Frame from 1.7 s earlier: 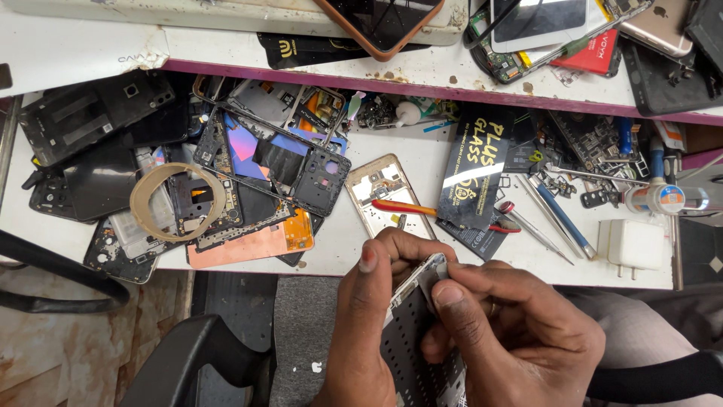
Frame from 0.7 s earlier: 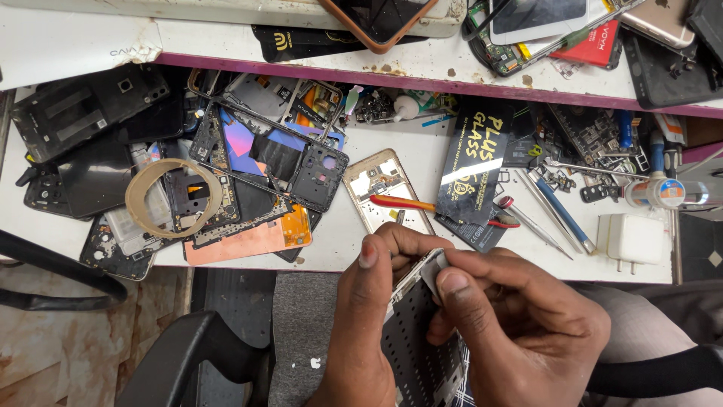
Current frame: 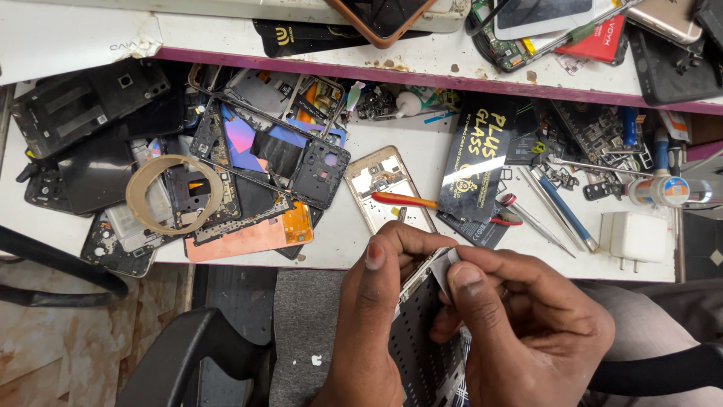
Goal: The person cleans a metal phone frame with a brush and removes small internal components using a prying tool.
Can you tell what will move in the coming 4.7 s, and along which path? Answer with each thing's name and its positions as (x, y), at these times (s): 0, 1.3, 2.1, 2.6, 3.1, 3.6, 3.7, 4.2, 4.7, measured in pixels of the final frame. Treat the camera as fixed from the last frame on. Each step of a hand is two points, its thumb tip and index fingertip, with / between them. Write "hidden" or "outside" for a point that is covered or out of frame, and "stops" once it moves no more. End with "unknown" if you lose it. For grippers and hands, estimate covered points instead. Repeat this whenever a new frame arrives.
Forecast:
metal phone frame with perforated black plate: (429, 341) (428, 342) (421, 341) (415, 346) (409, 344) (414, 339) (415, 342) (429, 342) (446, 344)
small flat gray prying blade: (444, 271) (439, 272) (423, 284) (411, 293) (406, 296) (432, 275) (430, 275) hidden hidden
left hand: (370, 242)/(446, 261) (369, 242)/(446, 262) (362, 241)/(440, 261) (354, 240)/(437, 257) (352, 237)/(436, 252) (347, 239)/(442, 256) (347, 237)/(441, 255) (337, 208)/(459, 251) (363, 205)/(492, 270)
right hand: (461, 273)/(461, 256) (455, 274)/(457, 257) (440, 276)/(442, 256) (434, 287)/(437, 268) (426, 291)/(431, 271) (452, 278)/(458, 264) (447, 276)/(454, 262) (562, 232)/(539, 221) (601, 207)/(563, 231)

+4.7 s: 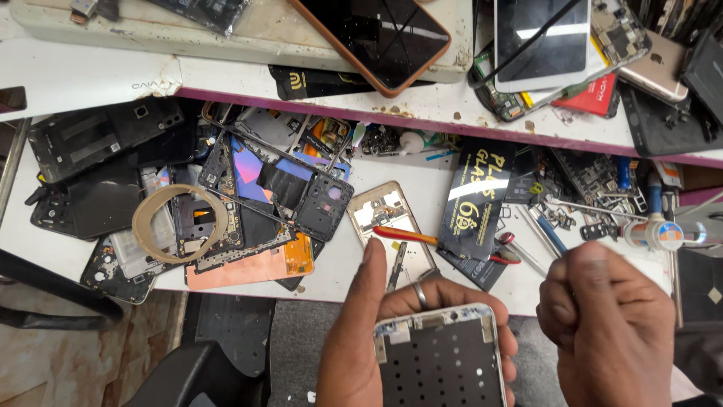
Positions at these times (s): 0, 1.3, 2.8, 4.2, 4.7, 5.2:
metal phone frame with perforated black plate: (443, 382) (371, 321) (395, 323) (404, 345) (413, 355) (409, 351)
blue-handled brush: (551, 236) (570, 254) (609, 253) (546, 340) (541, 369) (548, 373)
left hand: (367, 243)/(487, 311) (293, 193)/(370, 230) (329, 190)/(410, 235) (356, 261)/(421, 270) (359, 261)/(427, 275) (354, 254)/(424, 272)
right hand: (589, 251)/(553, 272) (537, 249)/(538, 241) (612, 216)/(610, 211) (445, 298)/(463, 288) (443, 307)/(462, 304) (445, 312)/(462, 307)

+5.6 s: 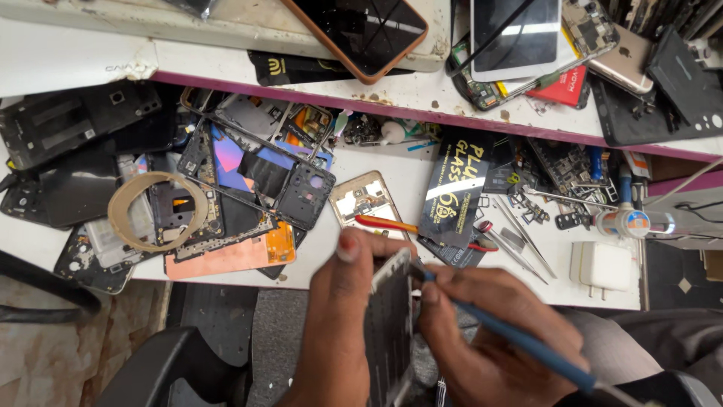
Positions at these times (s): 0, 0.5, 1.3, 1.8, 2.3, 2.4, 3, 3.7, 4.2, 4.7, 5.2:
metal phone frame with perforated black plate: (389, 332) (380, 333) (358, 324) (360, 317) (369, 324) (372, 326) (366, 320) (359, 319) (366, 325) (370, 332) (378, 344)
blue-handled brush: (522, 341) (510, 343) (497, 355) (496, 363) (502, 358) (499, 341) (497, 323) (480, 351) (486, 375) (493, 346) (502, 309)
left hand: (337, 243)/(405, 260) (318, 229)/(391, 254) (276, 201)/(372, 235) (285, 200)/(369, 235) (299, 201)/(372, 239) (299, 200)/(373, 238) (291, 209)/(370, 240) (292, 203)/(376, 232) (307, 204)/(388, 245) (314, 215)/(391, 257) (331, 219)/(402, 257)
right hand: (428, 299)/(443, 291) (425, 304)/(443, 296) (409, 318)/(424, 307) (410, 328)/(421, 319) (417, 329)/(427, 319) (420, 321)/(430, 308) (428, 311)/(433, 301) (401, 320)/(412, 307) (403, 320)/(412, 309) (409, 309)/(422, 296) (418, 284)/(432, 264)

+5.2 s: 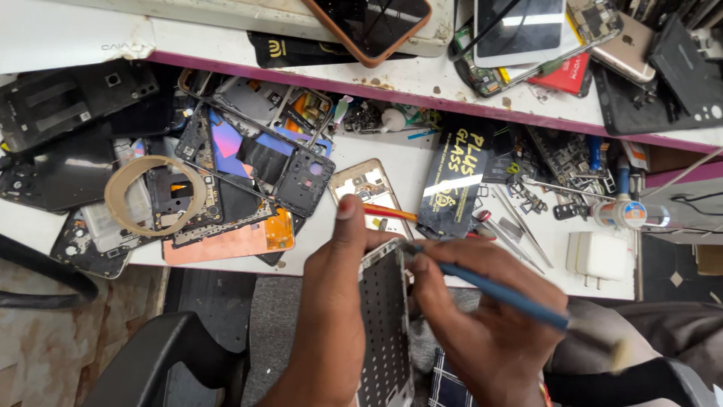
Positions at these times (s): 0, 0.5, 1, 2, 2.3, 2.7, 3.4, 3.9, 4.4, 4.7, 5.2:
metal phone frame with perforated black plate: (384, 330) (381, 323) (354, 302) (336, 290) (337, 282) (330, 291) (341, 296) (341, 299) (346, 298) (374, 309) (433, 334)
blue-handled brush: (511, 297) (512, 319) (487, 342) (482, 357) (468, 320) (477, 351) (545, 319) (526, 353) (481, 347) (484, 342) (539, 291)
left hand: (339, 204)/(409, 245) (332, 199)/(403, 239) (282, 174)/(357, 215) (246, 162)/(331, 193) (246, 160)/(329, 190) (232, 136)/(337, 177) (246, 162)/(338, 192) (191, 159)/(334, 181) (207, 182)/(350, 199) (255, 199)/(397, 227) (333, 259)/(454, 298)
right hand: (426, 271)/(440, 251) (421, 284)/(428, 269) (402, 316)/(412, 301) (401, 323)/(406, 307) (399, 312)/(404, 298) (398, 321)/(402, 309) (456, 283)/(461, 271) (504, 331)/(473, 318) (500, 379)/(487, 359) (505, 381)/(499, 356) (478, 306)/(513, 281)

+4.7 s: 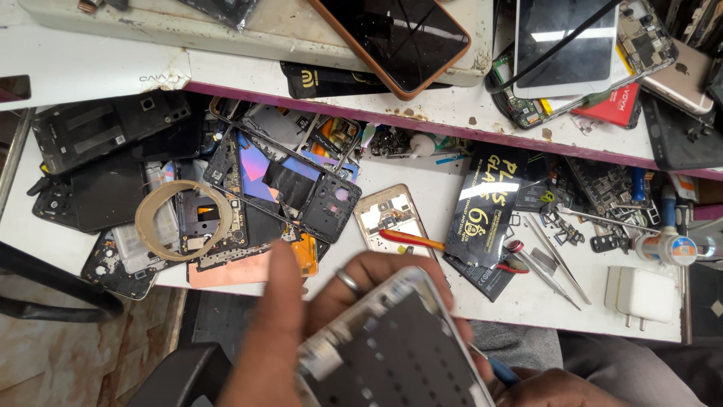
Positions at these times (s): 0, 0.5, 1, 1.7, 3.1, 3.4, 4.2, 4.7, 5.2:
metal phone frame with perforated black plate: (401, 367) (463, 391) (462, 391) (459, 395) (455, 394) (448, 395) stops
blue-handled brush: (508, 378) (578, 342) (608, 358) (542, 389) (546, 378) (526, 382) (541, 371) (532, 371) (539, 372)
left hand: (275, 239)/(425, 275) (356, 305)/(482, 344) (363, 301)/(482, 343) (377, 311)/(483, 347) (365, 323)/(468, 344) (363, 310)/(474, 336) (374, 317)/(475, 330) (357, 339)/(468, 331) (365, 339)/(472, 329)
right hand: outside/(525, 394) (508, 353)/(548, 328) (625, 368)/(610, 332) outside/(565, 367) (560, 370)/(552, 355) (554, 401)/(538, 378) (557, 375)/(553, 344) (556, 385)/(547, 355) (569, 375)/(559, 351)

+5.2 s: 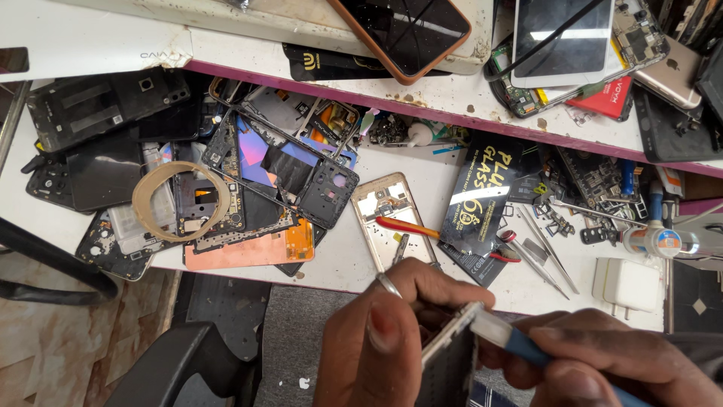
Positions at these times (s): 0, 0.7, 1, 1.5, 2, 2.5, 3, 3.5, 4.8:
metal phone frame with perforated black plate: (450, 364) (450, 359) (450, 359) (454, 358) (449, 356) (457, 356) (448, 371) (452, 363) (433, 357)
blue-handled brush: (537, 355) (539, 369) (539, 371) (560, 368) (556, 367) (579, 363) (532, 373) (531, 368) (541, 370)
left hand: (378, 308)/(473, 311) (384, 340)/(468, 318) (403, 325)/(466, 312) (416, 327)/(467, 310) (383, 327)/(467, 313) (416, 337)/(467, 310) (364, 235)/(510, 265) (367, 318)/(473, 313) (356, 279)/(463, 301)
right hand: (566, 357)/(556, 335) (511, 361)/(524, 329) (512, 376)/(520, 338) (516, 352)/(516, 313) (523, 365)/(516, 322) (525, 306)/(527, 284) (513, 366)/(497, 332) (517, 354)/(519, 327) (502, 349)/(506, 327)

